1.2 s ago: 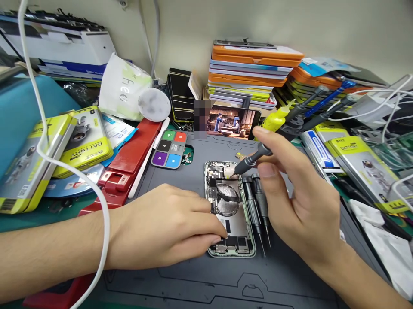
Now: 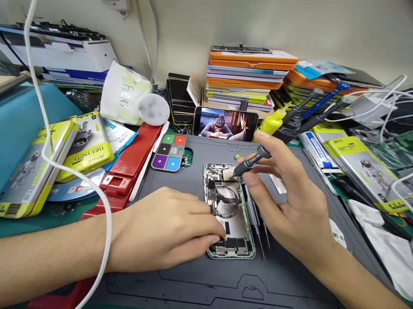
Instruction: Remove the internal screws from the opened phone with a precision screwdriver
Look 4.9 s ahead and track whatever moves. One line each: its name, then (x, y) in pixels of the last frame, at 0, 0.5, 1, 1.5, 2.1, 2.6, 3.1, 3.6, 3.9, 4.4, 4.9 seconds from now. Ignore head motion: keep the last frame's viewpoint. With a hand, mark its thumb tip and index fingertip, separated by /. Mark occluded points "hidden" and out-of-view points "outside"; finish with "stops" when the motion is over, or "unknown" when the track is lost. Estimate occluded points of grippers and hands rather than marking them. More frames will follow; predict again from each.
gray precision screwdriver: (250, 162) (250, 162) (250, 163) (248, 159) (251, 195) (231, 204) (227, 205) (227, 206) (233, 200) (258, 186) (234, 202)
left hand: (214, 235)/(220, 237) (206, 206)/(205, 214) (206, 207)/(203, 215) (205, 207)/(202, 215) (203, 197)/(202, 203) (201, 195)/(196, 208) (200, 196)/(196, 208) (203, 196)/(205, 201) (206, 212)/(206, 214) (208, 200)/(208, 204) (206, 190)/(189, 205)
right hand: (250, 176)/(256, 133) (248, 176)/(255, 135) (250, 177)/(255, 136) (249, 172)/(251, 133) (242, 211)/(267, 157) (226, 219)/(233, 178) (226, 217)/(223, 180) (238, 225)/(232, 181) (229, 215)/(242, 169) (252, 197)/(285, 149) (228, 217)/(239, 173)

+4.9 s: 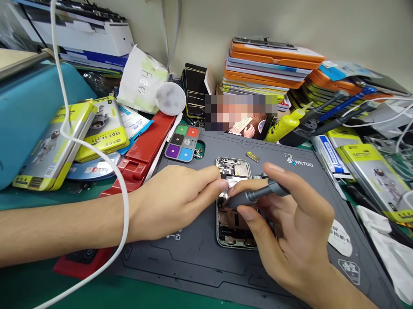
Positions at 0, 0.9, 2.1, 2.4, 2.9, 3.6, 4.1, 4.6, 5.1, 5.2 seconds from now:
gray precision screwdriver: (253, 196) (248, 199) (242, 204) (243, 202) (247, 205) (276, 183) (287, 189) (252, 192) (267, 189) (270, 189)
left hand: (222, 182)/(204, 196) (220, 185)/(204, 199) (217, 184)/(206, 198) (215, 182)/(205, 196) (219, 184)/(211, 190) (228, 199)/(226, 204) (225, 193)/(226, 198) (219, 182)/(211, 194) (225, 201)/(222, 208) (224, 204)/(221, 208)
right hand: (242, 210)/(266, 167) (239, 214)/(256, 177) (237, 212)/(247, 176) (244, 220)/(250, 177) (246, 222)/(261, 176) (272, 195)/(303, 147) (273, 200)/(317, 151) (248, 210)/(269, 164) (261, 202)/(293, 158) (264, 201)/(302, 156)

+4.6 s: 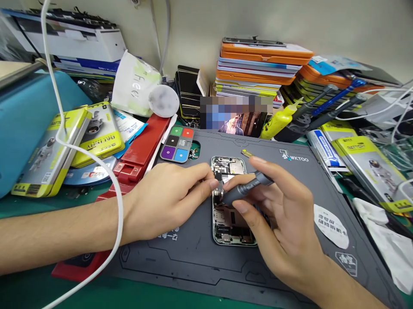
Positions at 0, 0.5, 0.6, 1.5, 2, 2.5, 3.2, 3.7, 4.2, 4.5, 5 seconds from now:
gray precision screwdriver: (243, 189) (257, 185) (260, 185) (243, 207) (244, 206) (243, 205) (234, 222) (240, 215) (260, 186) (253, 195) (255, 192)
left hand: (213, 181)/(206, 193) (220, 199)/(217, 206) (219, 202)/(216, 206) (217, 187)/(205, 201) (217, 193)/(209, 203) (218, 193)/(216, 201) (216, 193)/(214, 200) (216, 192)/(214, 200) (221, 200)/(217, 206) (221, 205)/(217, 208) (221, 214)/(220, 221)
right hand: (242, 206)/(257, 160) (254, 198)/(278, 153) (256, 197)/(286, 150) (241, 221)/(252, 179) (243, 221)/(253, 179) (245, 220)/(250, 177) (244, 239)/(228, 208) (241, 233)/(243, 194) (259, 193)/(276, 150) (249, 205)/(261, 159) (252, 203)/(268, 158)

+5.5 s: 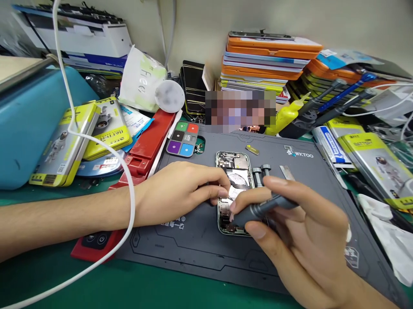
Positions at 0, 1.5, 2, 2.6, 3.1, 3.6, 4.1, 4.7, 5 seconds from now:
gray precision screwdriver: (259, 209) hidden hidden (239, 234) (242, 227) (246, 219) (283, 183) (282, 180) (278, 180)
left hand: (224, 190)/(224, 200) (226, 188)/(225, 198) (226, 187)/(225, 196) (224, 187)/(225, 195) (224, 187)/(225, 196) (226, 190)/(225, 196) (226, 192)/(226, 197) (230, 207)/(227, 209) (228, 205)/(225, 208)
right hand: (251, 220)/(262, 179) (248, 244)/(228, 231) (235, 243)/(224, 227) (250, 248)/(234, 218) (240, 240)/(230, 210) (242, 232)/(243, 196) (277, 190)/(313, 142) (276, 188)/(309, 141) (273, 188)/(302, 142)

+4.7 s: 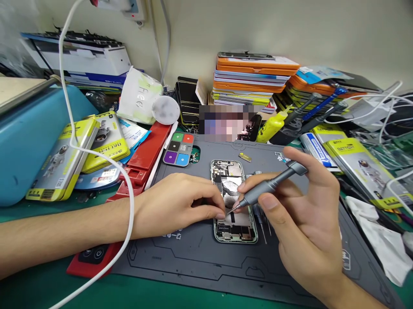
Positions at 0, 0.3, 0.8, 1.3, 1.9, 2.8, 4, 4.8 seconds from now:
gray precision screwdriver: (268, 186) (264, 187) (262, 187) (259, 192) (258, 193) (256, 195) (255, 188) (257, 185)
right hand: (264, 194)/(287, 151) (261, 194)/(282, 152) (259, 198)/(282, 157) (255, 203)/(278, 161) (254, 208)/(276, 163) (254, 207)/(273, 165) (255, 199)/(269, 156) (259, 195)/(274, 154)

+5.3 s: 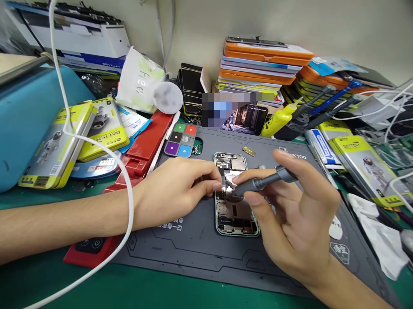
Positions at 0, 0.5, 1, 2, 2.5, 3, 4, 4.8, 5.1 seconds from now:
gray precision screwdriver: (258, 184) (246, 187) (244, 187) (236, 196) (238, 195) (238, 195) (287, 166) (273, 171) (271, 170)
left hand: (218, 182)/(219, 191) (217, 178)/(216, 189) (218, 178)/(214, 191) (222, 180)/(219, 188) (223, 182)/(221, 190) (223, 179)/(220, 190) (231, 190)/(228, 198) (232, 196)/(232, 203) (237, 198)/(234, 203)
right hand: (247, 196)/(275, 152) (237, 202)/(258, 157) (237, 202)/(256, 159) (247, 205)/(235, 174) (238, 202)/(238, 174) (235, 207)/(237, 177) (279, 174)/(316, 129) (275, 176)/(293, 136) (276, 172)/(289, 137)

